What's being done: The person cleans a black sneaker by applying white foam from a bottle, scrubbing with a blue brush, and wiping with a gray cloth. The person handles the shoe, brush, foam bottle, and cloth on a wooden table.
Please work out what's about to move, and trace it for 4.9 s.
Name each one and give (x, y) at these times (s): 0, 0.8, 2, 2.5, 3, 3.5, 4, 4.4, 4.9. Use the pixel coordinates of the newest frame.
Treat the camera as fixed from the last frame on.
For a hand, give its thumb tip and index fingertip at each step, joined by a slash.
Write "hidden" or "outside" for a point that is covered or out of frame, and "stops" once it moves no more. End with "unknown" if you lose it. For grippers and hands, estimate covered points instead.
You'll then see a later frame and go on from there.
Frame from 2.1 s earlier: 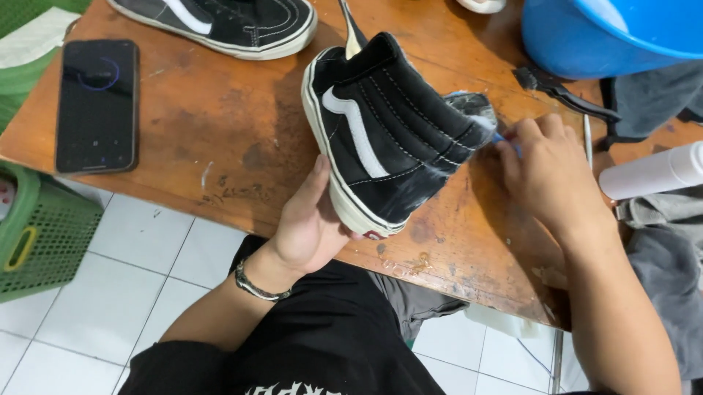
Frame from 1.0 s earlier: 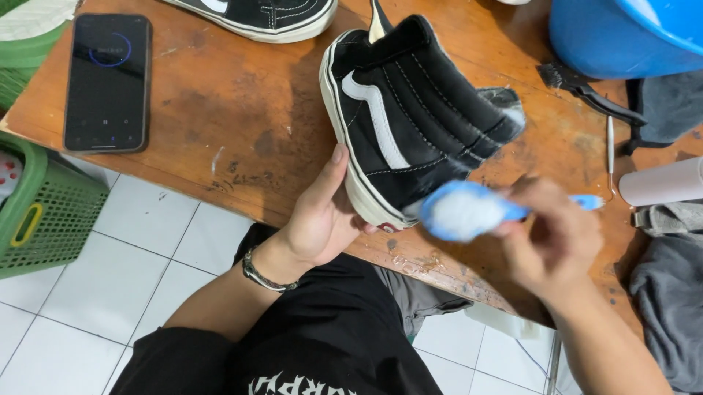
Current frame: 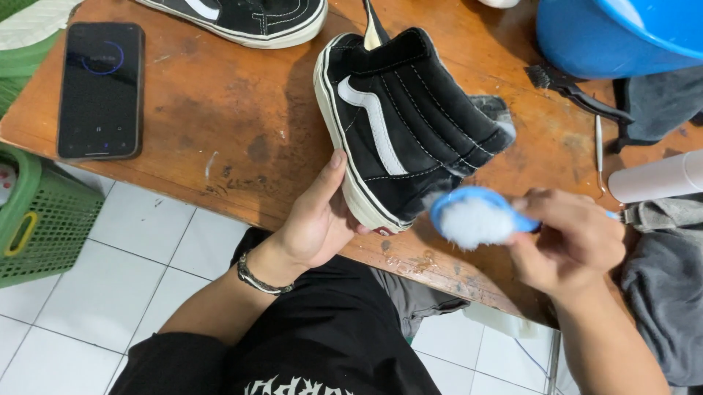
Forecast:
blue brush with white bristles: (514, 219) (529, 218) (542, 222) (512, 229) (507, 228) (518, 217) (518, 203) (528, 207) (528, 205)
left hand: (341, 155)/(391, 140) (341, 155)/(396, 146) (340, 154)/(387, 131) (340, 153)/(388, 125) (340, 151)/(385, 124) (339, 153)/(383, 125) (339, 151)/(387, 126) (340, 153)/(392, 139) (341, 154)/(394, 142)
right hand: (526, 222)/(545, 200) (553, 217)/(566, 199) (541, 230)/(554, 224) (521, 237)/(540, 231) (518, 232)/(534, 232) (530, 223)/(546, 228) (522, 220)/(551, 219) (513, 228)/(534, 210) (528, 225)/(566, 224)

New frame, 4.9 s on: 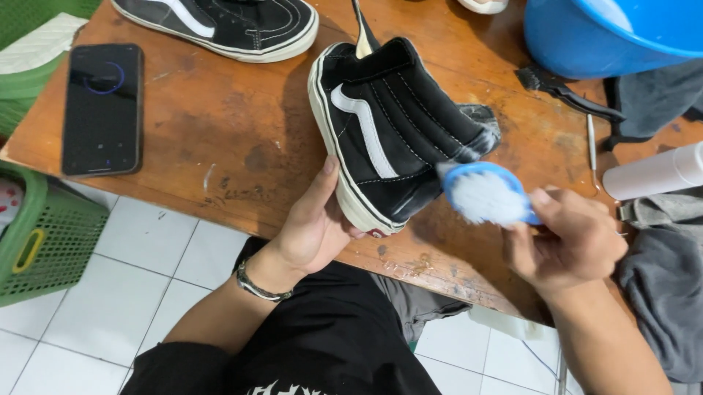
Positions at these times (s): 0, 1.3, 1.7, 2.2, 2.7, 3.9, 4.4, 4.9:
black high-top sneaker: (395, 134) (402, 141) (392, 138) (387, 134) (369, 127) (399, 133) stops
blue brush with white bristles: (520, 205) (514, 228) (530, 225) (516, 208) (547, 194) (496, 216) (488, 231) (467, 258)
left hand: (334, 160)/(385, 148) (341, 166)/(397, 167) (330, 161)/(383, 146) (324, 159)/(384, 139) (309, 152)/(369, 137) (336, 160)/(384, 146) (334, 161)/(383, 142) (330, 160)/(378, 140)
right hand: (520, 225)/(558, 223) (511, 242)/(531, 218) (528, 235)/(549, 212) (516, 216)/(530, 194) (541, 209)/(574, 190) (493, 233)/(508, 211) (491, 243)/(505, 236) (459, 266)/(478, 255)

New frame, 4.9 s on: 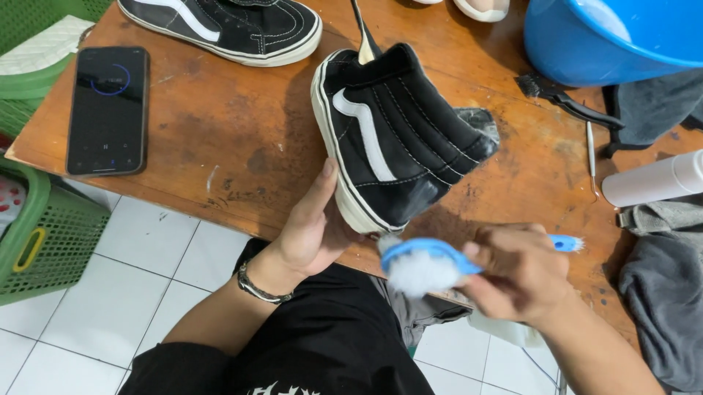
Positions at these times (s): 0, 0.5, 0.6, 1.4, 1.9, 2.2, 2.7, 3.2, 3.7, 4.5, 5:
black high-top sneaker: (397, 137) (394, 137) (396, 140) (402, 146) (378, 141) (374, 139) (371, 144) (370, 143) (368, 143) (361, 141) (360, 139)
blue brush with white bristles: (466, 261) (511, 225) (478, 234) (530, 221) (508, 208) (500, 217) (498, 201) (493, 236) (518, 223) (568, 174) (509, 176)
left hand: (330, 163)/(378, 143) (331, 161)/(380, 145) (330, 160)/(377, 139) (350, 180)/(394, 205) (370, 207)/(390, 215) (371, 205)/(383, 212) (379, 212)/(393, 211) (373, 208)/(388, 220) (368, 205)/(384, 217) (362, 203)/(387, 205) (360, 204)/(380, 208)
right hand: (458, 269)/(476, 258) (502, 243)/(519, 226) (487, 245)/(504, 241) (522, 238)/(546, 210) (501, 225)/(516, 204) (490, 232)/(508, 212) (490, 218)/(503, 203) (487, 245)/(502, 223) (503, 234)/(520, 211) (531, 160)/(557, 152) (487, 180)/(499, 154)

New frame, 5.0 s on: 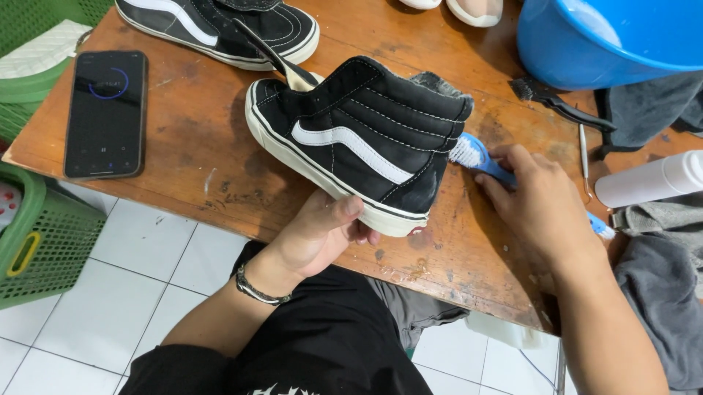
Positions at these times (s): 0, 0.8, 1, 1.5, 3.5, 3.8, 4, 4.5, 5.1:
black high-top sneaker: (359, 140) (358, 142) (360, 142) (363, 141) (372, 152) (371, 149) (372, 149) (364, 142) (366, 145)
blue brush with white bristles: (505, 176) (529, 188) (529, 188) (529, 188) (529, 188) (529, 188) (528, 184) (548, 202) (484, 208)
white foam bottle: (652, 180) (660, 136) (654, 141) (483, 236) (664, 171) (684, 162) stops
left hand: (359, 204)/(379, 208) (358, 205)/(380, 202) (361, 203)/(382, 200) (370, 201)/(383, 204) (378, 217)/(393, 203) (378, 213)/(397, 199) (378, 213)/(393, 196) (363, 210)/(378, 214) (368, 212)/(381, 217)
right hand: (484, 181)/(495, 155) (662, 138)/(671, 171) (699, 202)/outside (447, 232)/(493, 220) (671, 136)/(682, 135) (623, 134)/(654, 116) (501, 188)/(497, 159) (583, 211)/(580, 181) (512, 214)/(504, 187)

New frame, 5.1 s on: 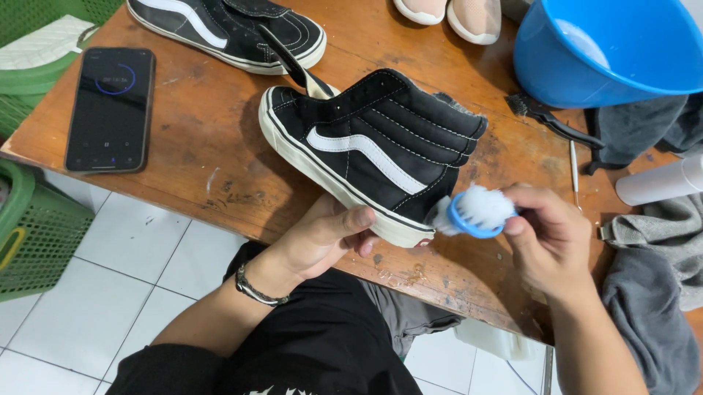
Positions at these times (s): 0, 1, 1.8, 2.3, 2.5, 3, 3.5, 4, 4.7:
black high-top sneaker: (373, 151) (374, 152) (373, 145) (374, 148) (374, 148) (370, 145) (376, 152) (385, 161) (394, 171)
blue brush with white bristles: (494, 213) (481, 231) (508, 206) (486, 228) (491, 221) (523, 211) (493, 214) (507, 238) (510, 226)
left hand: (374, 216)/(384, 221) (383, 216)/(389, 224) (375, 210)/(376, 221) (378, 211)/(379, 222) (382, 210)/(369, 222) (375, 206)/(389, 203) (375, 213)/(388, 211) (357, 217)/(384, 213) (365, 224)/(384, 231)
right hand: (509, 224)/(501, 198) (481, 247)/(492, 219) (500, 223)/(510, 203) (481, 244)/(492, 220) (490, 239)/(504, 213) (521, 223)/(542, 200) (496, 229)/(501, 207) (515, 252)/(518, 219) (511, 241)/(515, 218)

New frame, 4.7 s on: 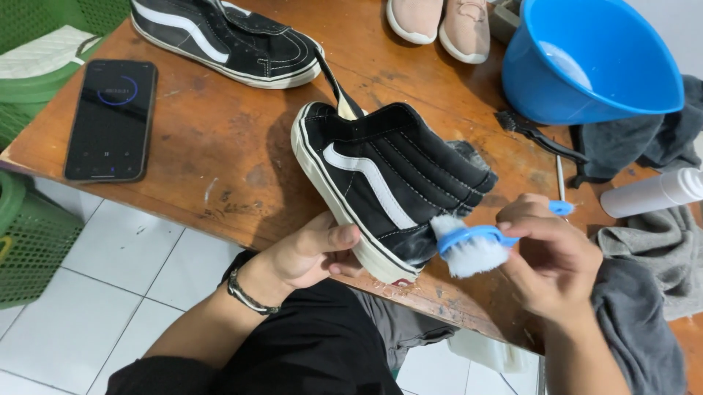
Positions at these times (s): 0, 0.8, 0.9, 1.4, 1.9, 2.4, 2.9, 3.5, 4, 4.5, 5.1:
black high-top sneaker: (389, 184) (389, 183) (388, 183) (388, 184) (393, 176) (387, 170) stops
blue brush with white bristles: (500, 238) (535, 208) (512, 228) (534, 213) (489, 249) (504, 243) (479, 253) (496, 250) (522, 255) (511, 246) (486, 240)
left hand: (361, 236)/(379, 243) (356, 232)/(377, 249) (355, 230)/(379, 246) (356, 233)/(381, 248) (373, 230)/(390, 230) (372, 218)/(385, 236) (374, 217)/(381, 237) (374, 214)/(379, 228) (376, 218)/(388, 236) stops
right hand: (502, 252)/(505, 230) (542, 228)/(557, 212) (521, 243)/(523, 219) (544, 228)/(556, 210) (483, 261)/(486, 235) (500, 253)/(502, 229) (472, 267)/(477, 240) (483, 261)/(493, 239) (502, 265)/(511, 248) (493, 260)/(512, 239) (474, 252)/(487, 235)

